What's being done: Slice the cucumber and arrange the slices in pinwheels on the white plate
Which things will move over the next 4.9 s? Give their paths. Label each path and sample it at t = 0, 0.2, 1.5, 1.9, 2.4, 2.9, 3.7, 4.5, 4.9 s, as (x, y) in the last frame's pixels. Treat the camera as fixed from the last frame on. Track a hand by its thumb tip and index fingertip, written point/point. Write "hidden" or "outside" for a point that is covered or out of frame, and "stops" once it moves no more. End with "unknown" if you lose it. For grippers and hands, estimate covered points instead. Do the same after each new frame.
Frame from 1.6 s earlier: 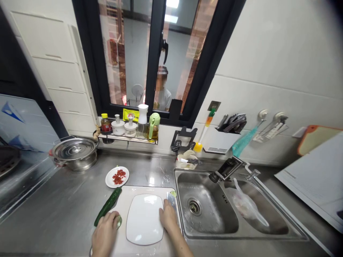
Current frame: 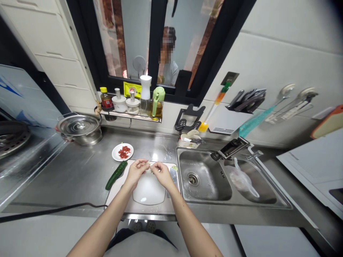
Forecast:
thin cucumber slice: (150, 168) (149, 171) (151, 171) (151, 172) (151, 176) stops
thin cucumber slice: hidden hidden hidden hidden hidden (127, 188) (148, 178) (150, 163) (150, 164)
left hand: (149, 164)/(147, 162) (150, 167)/(148, 163) (148, 171)/(151, 168) (148, 171)/(150, 167) (124, 189)/(126, 185) (126, 189)/(127, 191) (148, 179)/(146, 178) (148, 159)/(149, 158) (150, 161)/(147, 156)
right hand: (152, 166)/(152, 170) (152, 169)/(151, 173) (153, 173)/(154, 173) (154, 173)/(154, 173) (161, 184)/(159, 185) (157, 186)/(155, 187) (149, 178)/(149, 180) (153, 161)/(153, 164) (153, 162)/(154, 166)

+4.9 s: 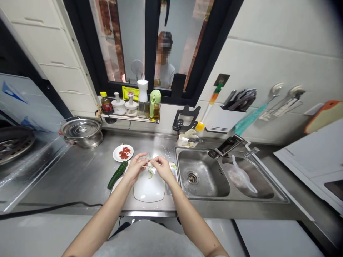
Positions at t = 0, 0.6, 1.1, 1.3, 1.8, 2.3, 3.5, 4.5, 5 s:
thin cucumber slice: (149, 161) (151, 166) (149, 170) stops
left hand: (149, 158)/(146, 154) (150, 163)/(148, 158) (147, 172)/(148, 168) (148, 172)/(149, 169) (148, 172)/(149, 170) (148, 172)/(148, 171) (148, 171)/(148, 171) (124, 186)/(124, 183) (124, 186)/(124, 187)
right hand: (152, 160)/(153, 163) (151, 162)/(155, 165) (152, 170)/(154, 170) (152, 170)/(154, 170) (153, 170)/(154, 170) (154, 170)/(154, 169) (155, 172)/(156, 170) (179, 182)/(178, 182) (169, 181)/(167, 184)

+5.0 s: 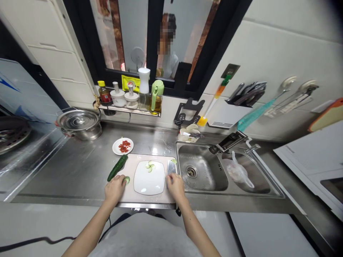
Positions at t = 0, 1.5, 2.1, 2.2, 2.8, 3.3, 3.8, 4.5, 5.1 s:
thin cucumber slice: (126, 180) (137, 169) (142, 170) (144, 168) (149, 164) (155, 170) (158, 175) (159, 178) (159, 178)
left hand: (124, 180)/(125, 180) (136, 167)/(136, 165) (142, 167)/(141, 164) (141, 165)/(141, 164) (147, 163)/(147, 162) (154, 169)/(153, 163) (156, 174)/(159, 170) stops
right hand: (169, 176)/(168, 178) (147, 168)/(146, 169) (145, 168)/(145, 169) (147, 166)/(147, 167) (152, 165)/(152, 166) (158, 171)/(158, 172) (162, 176)/(160, 177) (161, 183)/(160, 179) (161, 180)/(161, 179)

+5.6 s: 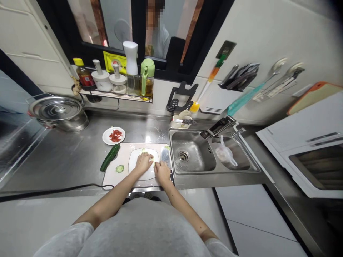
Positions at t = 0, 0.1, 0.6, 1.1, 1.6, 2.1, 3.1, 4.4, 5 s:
thin cucumber slice: hidden hidden (121, 168) (121, 168) (121, 168) (121, 164) (139, 154) (146, 156) (153, 159)
left hand: (152, 160)/(153, 159) (152, 160)/(153, 158) (117, 164)/(117, 162) (120, 168)/(120, 165) (119, 168)/(120, 167) (120, 162)/(120, 160) (135, 156)/(137, 154) (146, 158)/(143, 151) (151, 161)/(151, 158)
right hand: (156, 166)/(156, 165) (156, 165)/(156, 164) (166, 162)/(164, 161) (162, 162)/(160, 161) (162, 164)/(160, 163) (159, 162)/(157, 160) (140, 157)/(140, 159) (147, 157)/(152, 159) (153, 160)/(156, 160)

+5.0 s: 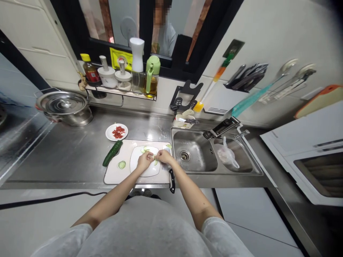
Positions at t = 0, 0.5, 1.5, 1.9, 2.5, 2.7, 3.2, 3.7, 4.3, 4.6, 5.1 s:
left hand: (152, 159)/(153, 155) (152, 158)/(154, 157) (154, 158)/(154, 158) (154, 158)/(154, 159) (154, 158)/(154, 159) (154, 158)/(154, 159) (151, 156)/(152, 156) (120, 164)/(119, 161) (120, 166)/(121, 163) (120, 166)/(122, 164) (125, 160)/(125, 160)
right hand: (155, 157)/(158, 158) (156, 158)/(158, 158) (160, 155)/(161, 155) (160, 159)/(162, 159) (161, 158)/(162, 159) (161, 156)/(162, 158) (164, 155)/(163, 157) (165, 157)/(165, 160) (159, 159)/(159, 162) (159, 160)/(159, 164) (156, 160)/(155, 163)

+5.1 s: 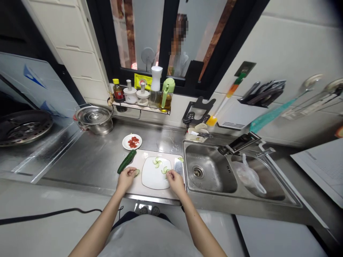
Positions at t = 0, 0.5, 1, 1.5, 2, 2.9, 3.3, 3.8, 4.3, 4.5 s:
thin cucumber slice: (137, 172) (152, 163) (157, 165) (157, 163) (156, 176) (155, 180) (155, 180) (154, 181) stops
left hand: (137, 170)/(137, 170) (152, 164)/(151, 158) (154, 162)/(155, 162) (157, 165)/(154, 157) (155, 176)/(155, 169) (152, 178)/(155, 175) stops
right hand: (167, 173)/(166, 176) (154, 164)/(154, 163) (159, 163)/(159, 164) (160, 165)/(159, 166) (158, 178)/(157, 180) (159, 181)/(158, 183) (158, 181)/(158, 182) (157, 182)/(157, 183) (153, 190)/(156, 186) (156, 190)/(157, 185)

